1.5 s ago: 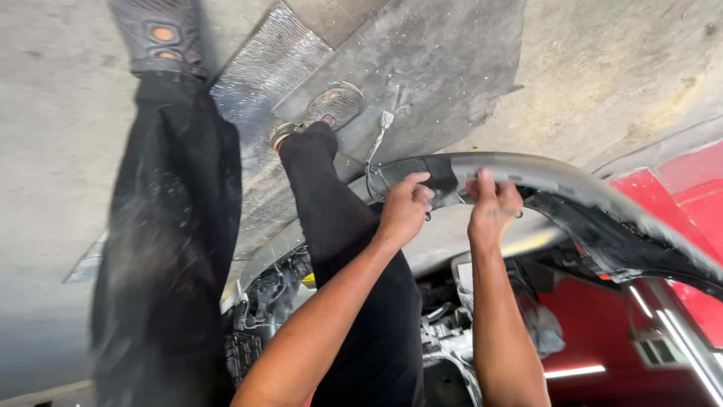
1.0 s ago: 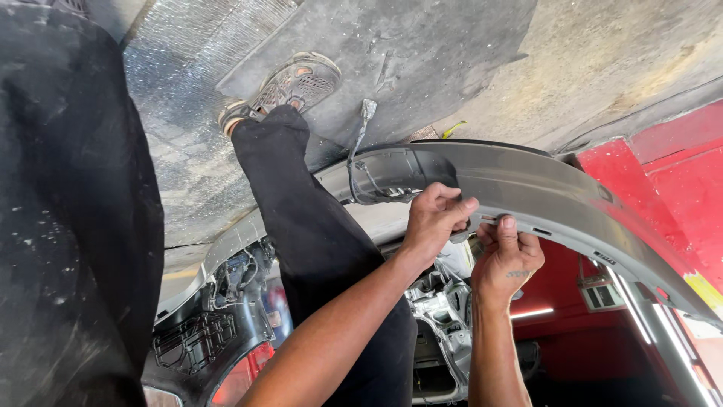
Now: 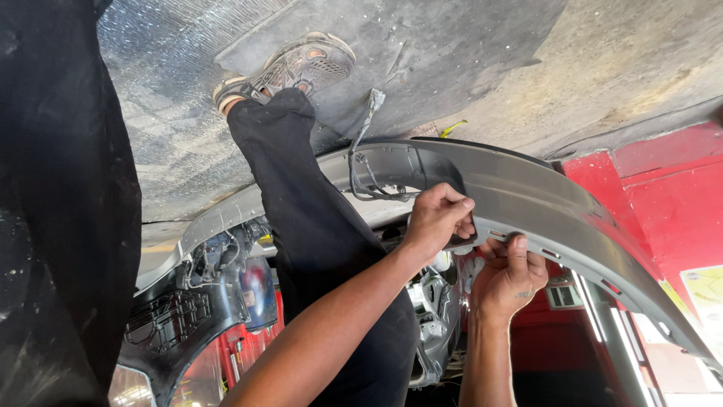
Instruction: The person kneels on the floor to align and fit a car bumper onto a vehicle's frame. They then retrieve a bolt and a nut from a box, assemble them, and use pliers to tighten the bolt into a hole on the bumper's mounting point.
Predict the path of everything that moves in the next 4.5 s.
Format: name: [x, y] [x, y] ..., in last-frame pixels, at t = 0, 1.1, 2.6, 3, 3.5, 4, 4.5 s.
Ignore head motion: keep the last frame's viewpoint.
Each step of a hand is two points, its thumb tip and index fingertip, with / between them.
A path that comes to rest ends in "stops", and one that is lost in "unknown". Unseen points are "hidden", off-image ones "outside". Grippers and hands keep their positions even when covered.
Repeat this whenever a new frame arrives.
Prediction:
gray and black car bumper: [401, 166] [410, 166] [419, 161] [421, 159] [419, 158] stops
left hand: [471, 202]/[468, 206] [495, 237]/[485, 243] [488, 244]/[483, 243] [487, 241]/[483, 242] [509, 211]/[495, 198] [541, 229]/[538, 201] [563, 249]/[573, 207]
right hand: [523, 239]/[513, 238] [546, 272]/[527, 263] [547, 274]/[529, 264] [546, 272]/[532, 261] [547, 265]/[533, 257] [548, 273]/[541, 257] [551, 269]/[541, 252]

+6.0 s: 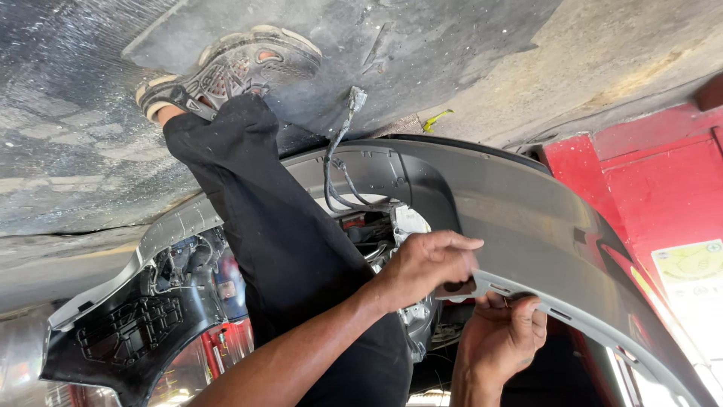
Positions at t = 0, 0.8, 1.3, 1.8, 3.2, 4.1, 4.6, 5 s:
gray and black car bumper: [384, 172] [379, 163] [358, 161] [344, 157] [367, 145] [252, 159] stops
left hand: [470, 258]/[482, 244] [472, 265]/[474, 244] [514, 211]/[508, 164] [513, 217]/[511, 160] [436, 277]/[459, 236] unknown
right hand: [541, 305]/[523, 288] [512, 278]/[505, 269] [479, 253]/[471, 239] [467, 245]/[469, 228] [473, 244]/[463, 239] outside outside outside

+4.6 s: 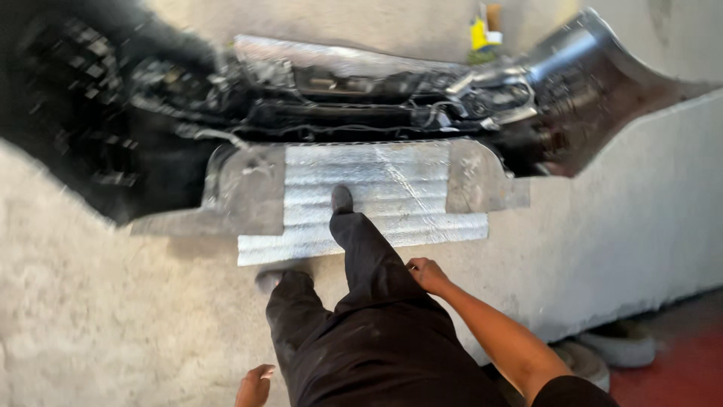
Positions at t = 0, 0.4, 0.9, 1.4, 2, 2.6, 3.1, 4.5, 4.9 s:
gray and black car bumper: [345, 111] [345, 111] [345, 111] [345, 111] [345, 111] [345, 111] [345, 111] [358, 136] [358, 114]
left hand: [267, 368]/[278, 352] [298, 251]/[303, 241] [304, 131]/[302, 134] outside outside outside outside [437, 90]/[432, 100] [448, 75]/[440, 86]
right hand: [408, 269]/[407, 268] [432, 216]/[429, 217] [453, 158]/[447, 160] [443, 51]/[437, 63] [439, 3]/[439, 12] outside outside [329, 101]/[322, 97] [327, 75]/[325, 73]

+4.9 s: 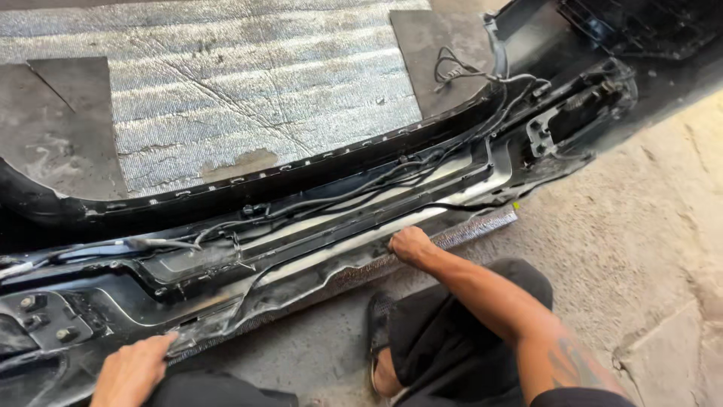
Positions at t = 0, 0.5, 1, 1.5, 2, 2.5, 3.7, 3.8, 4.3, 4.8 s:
gray and black car bumper: [316, 232] [304, 233] [313, 225] [296, 226] [307, 221] [291, 228] [288, 241] [292, 236] [279, 245] [257, 249]
left hand: [164, 359]/[177, 326] [135, 320]/[135, 294] [99, 310]/[102, 298] [112, 308]/[91, 300] [114, 307]/[99, 303] [130, 298]/[105, 293] [173, 296]/[187, 278] [184, 294]/[205, 272] [184, 288]/[212, 265] [84, 299]/[86, 288]
right hand: [396, 248]/[397, 251] [396, 225]/[396, 228] [399, 218]/[400, 221] [378, 267]/[371, 245] [352, 269]/[380, 231] [368, 269]/[382, 234] [245, 278]/[229, 242] [231, 278]/[211, 248] [208, 283]/[206, 265] [211, 279]/[210, 264]

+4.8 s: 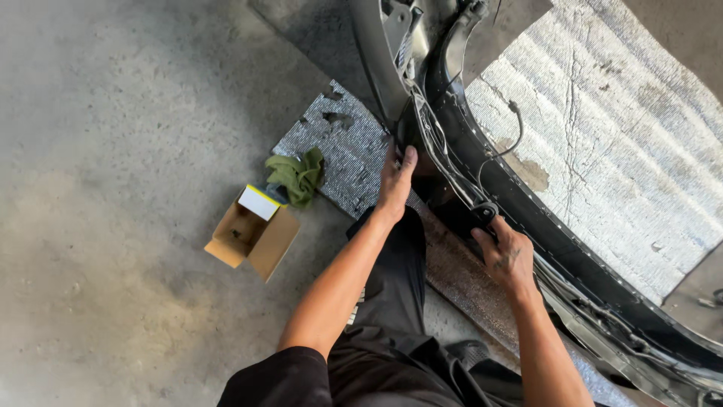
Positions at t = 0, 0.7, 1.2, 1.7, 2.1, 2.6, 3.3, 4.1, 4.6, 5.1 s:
gray and black car bumper: [554, 271] [533, 263] [524, 264] [499, 287] [475, 256] [478, 233] [505, 250] [513, 218] [541, 269] [541, 269]
left hand: [411, 150]/[398, 135] [376, 185]/[392, 185] [372, 209]/[384, 209] [344, 224]/[353, 224] [358, 211]/[365, 211] [307, 169]/[312, 169] [326, 197]/[321, 199] unknown
right hand: [476, 231]/[482, 221] [457, 251]/[469, 245] [458, 257]/[469, 247] [449, 207]/[450, 197] [421, 207]/[421, 200] [414, 207]/[416, 199] [437, 214]/[435, 201] [536, 232]/[535, 213] [448, 314]/[445, 296] [457, 314]/[455, 297]

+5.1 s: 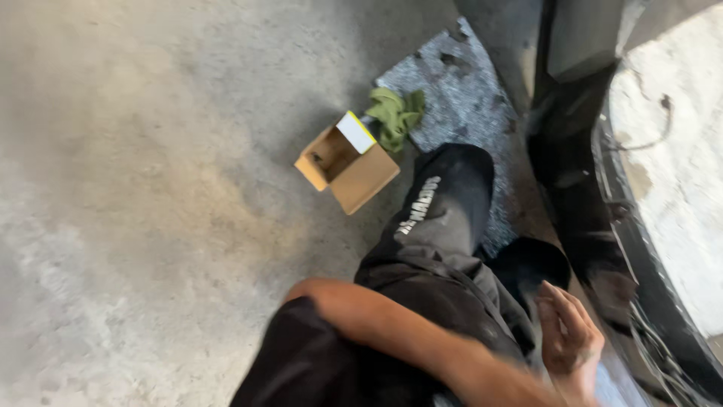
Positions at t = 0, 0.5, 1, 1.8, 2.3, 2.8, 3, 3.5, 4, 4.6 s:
gray and black car bumper: [627, 266] [627, 266] [627, 266] [627, 266] [652, 279] [639, 265] [641, 266] [637, 290] [642, 284] [630, 266]
small open cardboard box: [345, 161] [345, 161] [330, 185] [337, 195] stops
green cloth: [395, 114] [395, 114] [395, 114] [394, 143] [392, 144] [367, 132] [342, 124] stops
hex key set in yellow holder: hidden hidden hidden [397, 116] [397, 116] [397, 116] [397, 116] [372, 102] [336, 111] [336, 111]
single silver hex key: hidden hidden hidden hidden hidden hidden hidden [389, 125] [385, 128] [428, 162]
left hand: outside [338, 199]/[344, 172] [369, 205]/[366, 179] [365, 170]/[372, 147] [368, 139]/[371, 136] [326, 108]/[324, 107] [346, 122]/[344, 94] [355, 127]/[360, 121] [369, 125]/[370, 119] [451, 162]/[452, 161]
right hand: [545, 302]/[547, 285] [578, 332]/[583, 315] [553, 336]/[559, 321] [570, 324]/[571, 310] [608, 276]/[635, 264] [610, 274]/[631, 267] [607, 279]/[628, 275] [599, 300]/[619, 293] [597, 293]/[619, 284] [496, 232]/[510, 205]

